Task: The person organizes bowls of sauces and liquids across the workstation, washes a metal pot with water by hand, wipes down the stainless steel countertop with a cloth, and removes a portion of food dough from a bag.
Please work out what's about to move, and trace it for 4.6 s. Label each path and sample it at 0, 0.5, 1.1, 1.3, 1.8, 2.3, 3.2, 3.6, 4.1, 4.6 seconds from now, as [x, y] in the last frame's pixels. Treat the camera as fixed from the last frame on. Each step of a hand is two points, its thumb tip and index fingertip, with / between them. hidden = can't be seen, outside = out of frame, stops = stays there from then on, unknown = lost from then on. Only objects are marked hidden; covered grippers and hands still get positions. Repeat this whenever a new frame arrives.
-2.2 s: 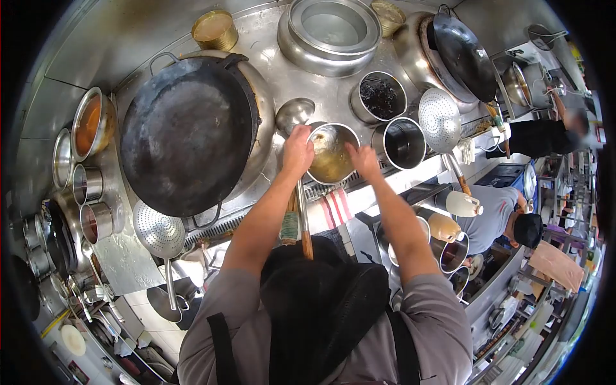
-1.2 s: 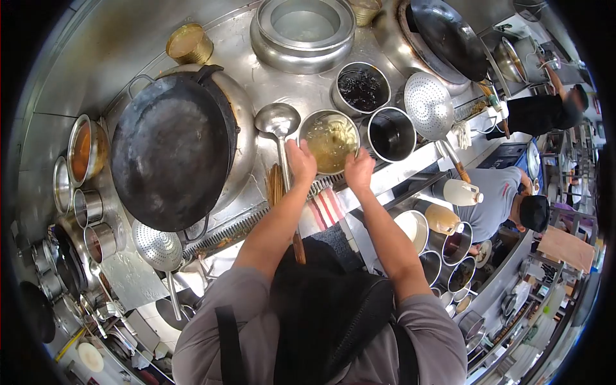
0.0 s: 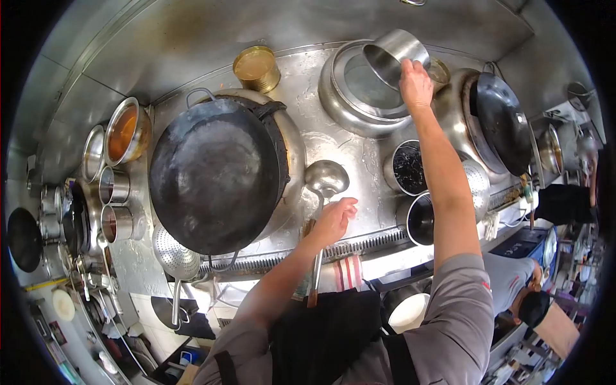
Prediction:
stainless steel pot: [396, 59] [394, 71] [365, 218] [363, 228] [369, 217] [368, 216] [363, 235] [362, 236] [361, 235] [365, 232]
left hand: [346, 211]/[353, 203] [348, 232]/[345, 214] [349, 204]/[341, 193] [345, 207]/[341, 199] [349, 202]/[350, 196] [349, 200]/[348, 197] [354, 210]/[349, 208] [356, 209]/[352, 206] [356, 210]/[350, 209] [354, 209]/[347, 209]
right hand: [405, 74]/[405, 70] [412, 86]/[416, 84] [384, 234]/[384, 230] [386, 238]/[389, 237] [347, 213]/[348, 207] [346, 231]/[346, 228] [361, 208]/[364, 206] [364, 205]/[364, 203] [381, 212]/[383, 212] [387, 244]/[383, 248]

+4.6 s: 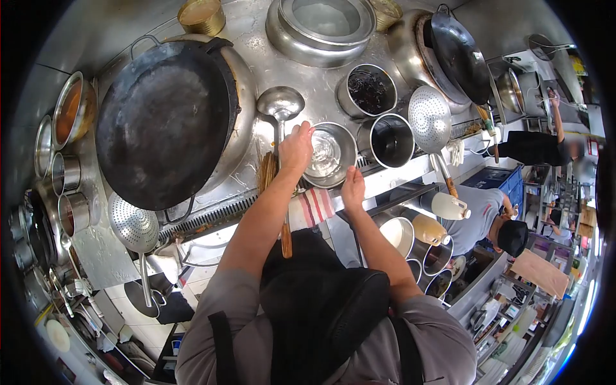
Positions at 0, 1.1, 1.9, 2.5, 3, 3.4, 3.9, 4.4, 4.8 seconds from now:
stainless steel pot: [327, 155] [328, 144] [326, 141] [325, 140] [325, 155] [331, 146] [332, 152] stops
left hand: [313, 130]/[305, 132] [304, 129]/[304, 123] [302, 126]/[306, 117] [303, 122]/[304, 111] [316, 129]/[316, 121] [317, 122]/[305, 121] [314, 124]/[307, 124] [315, 125]/[308, 126] [313, 129]/[307, 126]
right hand: [353, 166]/[349, 173] [301, 162]/[306, 164] [305, 163]/[308, 164] [311, 155]/[316, 151] [319, 172]/[320, 169] [308, 161]/[303, 157] [323, 127]/[327, 122] [329, 118]/[330, 119] [333, 120]/[342, 121]

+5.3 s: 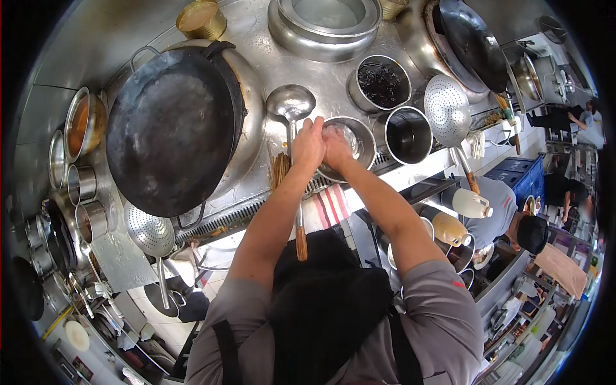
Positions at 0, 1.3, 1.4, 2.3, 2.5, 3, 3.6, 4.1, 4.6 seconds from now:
stainless steel pot: [345, 148] [335, 136] [334, 133] [336, 122] [345, 67] outside [339, 20] [331, 135] [336, 142]
left hand: [321, 131]/[321, 124] [324, 127]/[330, 119] [314, 124]/[326, 113] [302, 135]/[299, 133] [311, 136]/[305, 133] [308, 159]/[308, 157] [302, 77]/[296, 80] [302, 129]/[300, 123] [305, 131]/[302, 129]
right hand: [319, 147]/[320, 139] [356, 170]/[358, 171] [358, 169]/[360, 169] [374, 139]/[375, 134] [378, 93]/[383, 89] outside [375, 28]/[371, 24] [335, 158]/[336, 151] [319, 162]/[327, 162]

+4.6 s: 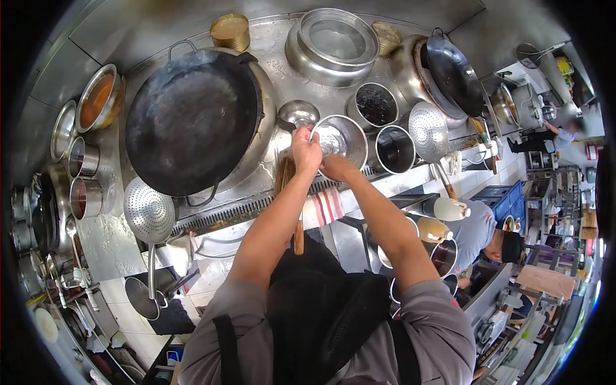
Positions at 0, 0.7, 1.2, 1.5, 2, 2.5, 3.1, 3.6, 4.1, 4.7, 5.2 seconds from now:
stainless steel pot: [338, 145] [343, 139] [347, 135] [340, 137] [352, 140] [357, 231] [339, 334] [346, 377] outside outside hidden
left hand: [315, 132]/[312, 130] [333, 156]/[333, 154] [345, 127]/[340, 111] [320, 125]/[324, 118] [307, 169]/[305, 163] [290, 185]/[293, 175] [332, 280]/[332, 276] [328, 308]/[337, 304] [309, 296]/[312, 291] [255, 281]/[253, 274] [273, 273]/[276, 263]
right hand: [321, 163]/[327, 165] [365, 165]/[377, 134] [364, 159]/[380, 137] [358, 161]/[373, 139] [372, 173]/[394, 156] [364, 250]/[388, 244] [328, 347]/[330, 345] outside/[334, 382] outside outside [348, 354]/[344, 346]

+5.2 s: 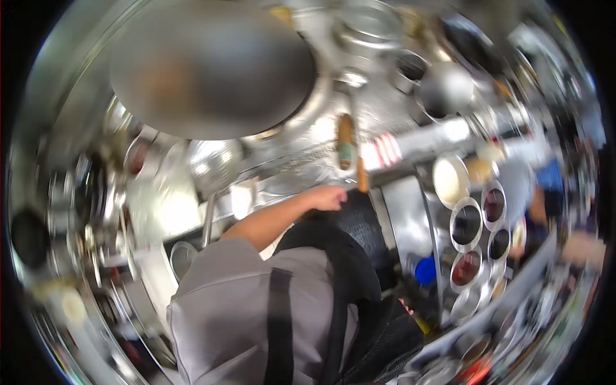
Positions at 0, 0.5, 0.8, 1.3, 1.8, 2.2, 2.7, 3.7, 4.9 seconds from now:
steel pot of dark red sauce: [141, 156] [141, 156] [139, 161] [146, 164] [171, 155] [233, 154] [358, 162] [389, 97] [391, 98]
steel pot of red oil: [143, 126] [143, 126] [143, 126] [143, 126] [143, 126] [142, 126] [138, 131] [338, 51] [423, 72]
left hand: [337, 209]/[340, 200] [177, 190]/[178, 187] [133, 173]/[135, 176] [138, 180]/[136, 184] [148, 171]/[145, 172] [131, 135]/[135, 140] [129, 146]/[130, 144] [328, 57]/[323, 51] [409, 71]/[400, 75]
right hand: [409, 313]/[404, 307] [377, 177]/[374, 173] [232, 182]/[232, 180] [150, 161]/[157, 159] [177, 157]/[180, 158] [237, 170]/[240, 167] [367, 191]/[367, 189] [400, 110]/[398, 116] [420, 115]/[414, 119]

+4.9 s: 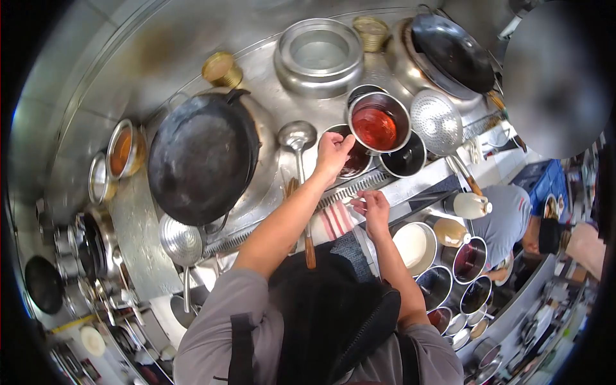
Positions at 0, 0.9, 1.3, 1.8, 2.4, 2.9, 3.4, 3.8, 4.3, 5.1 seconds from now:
large steel bowl of amber oil: [123, 149] [123, 149] [123, 149] [123, 149] [123, 149] [124, 150] [122, 160] [124, 173] [132, 186] [132, 217]
left hand: [351, 137]/[343, 140] [174, 296]/[169, 294] [187, 299]/[186, 295] [175, 296]/[176, 291] [106, 186]/[108, 184] [109, 174]/[109, 175] [112, 188]/[112, 189] [115, 203]/[117, 204] [106, 191]/[111, 191] [109, 236]/[114, 235]
right hand: [369, 190]/[363, 192] [223, 249]/[228, 250] [193, 291]/[197, 287] [197, 303]/[193, 289] [132, 246]/[133, 238] [123, 151]/[127, 145] [122, 172]/[125, 173] [124, 189]/[127, 186] [129, 204]/[130, 201] [133, 222]/[133, 220]

